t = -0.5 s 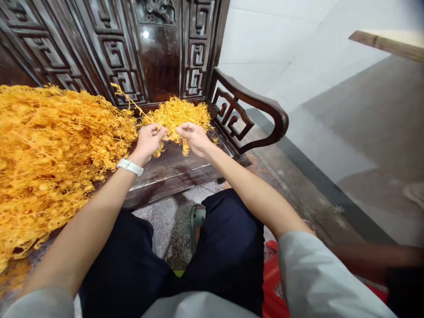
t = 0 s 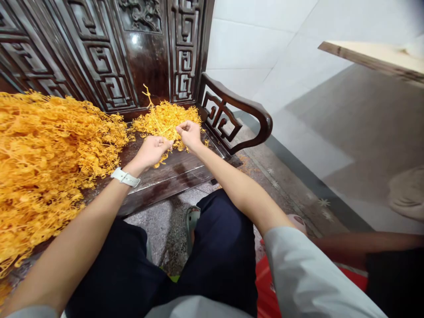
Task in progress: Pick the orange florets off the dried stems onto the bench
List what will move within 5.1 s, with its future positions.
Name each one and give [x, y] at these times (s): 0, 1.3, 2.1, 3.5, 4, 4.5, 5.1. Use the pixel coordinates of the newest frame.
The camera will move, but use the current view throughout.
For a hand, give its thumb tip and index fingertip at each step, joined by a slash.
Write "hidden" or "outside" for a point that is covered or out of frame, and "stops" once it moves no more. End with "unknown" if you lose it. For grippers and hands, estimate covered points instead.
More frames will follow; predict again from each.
dried stem with orange florets: [155, 113] [151, 100] [106, 101] [94, 104] [158, 126] [149, 118] [99, 119]
left hand: [178, 143]/[171, 151] [154, 141]/[154, 144] [143, 136]/[145, 139] [139, 138]/[137, 144] [153, 152]/[152, 156] [154, 150]/[153, 154] [141, 138]/[142, 144]
right hand: [176, 126]/[179, 127] [170, 124]/[177, 132] [174, 121]/[175, 127] [166, 123]/[164, 134] [173, 127]/[176, 131] [182, 119]/[178, 119] [158, 138]/[157, 140]

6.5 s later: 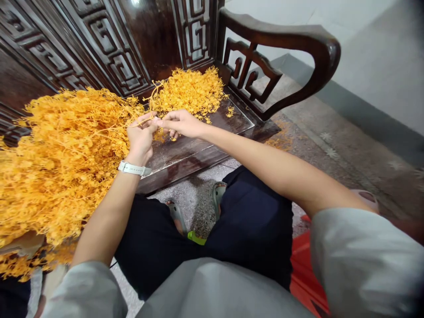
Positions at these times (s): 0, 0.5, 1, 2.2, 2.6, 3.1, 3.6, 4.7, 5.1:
dried stem with orange florets: [151, 106] [145, 104] [122, 110] [159, 100] [138, 99] [129, 104] [141, 95] [135, 104] [143, 94]
left hand: [161, 120]/[155, 114] [152, 115]/[147, 115] [131, 115]/[126, 116] [161, 119]/[161, 116] [155, 121]/[151, 120] [151, 114]/[144, 113] [167, 119]/[159, 117] [158, 107]/[148, 105] [151, 102]/[150, 107]
right hand: [151, 126]/[162, 128] [159, 140]/[157, 141] [166, 110]/[164, 109] [165, 117]/[166, 109] [196, 104]/[196, 95] [185, 100]/[184, 98] [162, 106]/[173, 108] [145, 115]/[154, 115] [157, 109]/[164, 109]

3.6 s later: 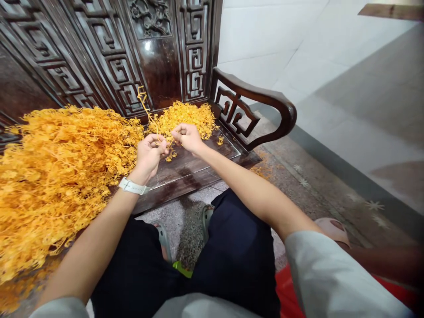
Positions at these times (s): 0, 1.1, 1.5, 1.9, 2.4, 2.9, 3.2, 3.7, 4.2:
dried stem with orange florets: [151, 122] [145, 129] [153, 122] [159, 119] [139, 119] [151, 131] [162, 127] [162, 138] [149, 125]
left hand: [171, 144]/[164, 142] [164, 134]/[155, 130] [158, 129]/[156, 132] [160, 129]/[161, 132] [147, 133]/[147, 136] [153, 131]/[146, 133] [167, 139]/[160, 140] unknown
right hand: [167, 133]/[176, 135] [153, 140]/[160, 140] [162, 135]/[169, 135] [172, 130]/[176, 132] unknown

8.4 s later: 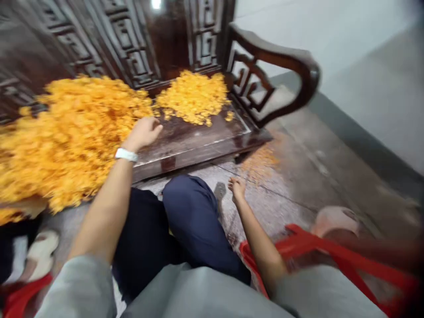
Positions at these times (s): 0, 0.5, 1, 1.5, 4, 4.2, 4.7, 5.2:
dried stem with orange florets: hidden hidden hidden hidden hidden [145, 89] [199, 117] hidden
left hand: [162, 128]/[161, 127] [140, 138]/[141, 134] [133, 136]/[121, 125] [135, 133]/[121, 124] [137, 115]/[126, 110] [155, 118]/[147, 108] [126, 139]/[126, 132] [135, 139]/[125, 126]
right hand: [230, 178]/[228, 177] [151, 136]/[150, 135] [141, 126]/[138, 123] [118, 116]/[129, 120] unknown

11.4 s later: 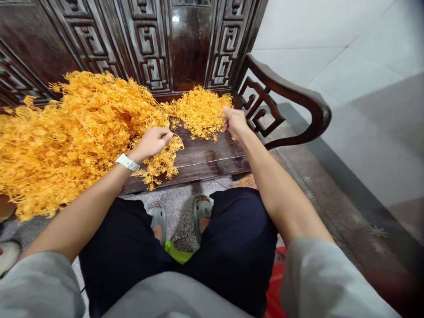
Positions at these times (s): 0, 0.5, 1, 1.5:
dried stem with orange florets: [164, 159] [168, 159] [173, 162] [173, 156]
left hand: [172, 136]/[168, 145] [177, 138]/[174, 146] [185, 142]/[180, 150] [189, 132]/[179, 139]
right hand: [217, 102]/[219, 114] [218, 105]/[220, 110] [182, 129]/[190, 131] [225, 85]/[221, 96]

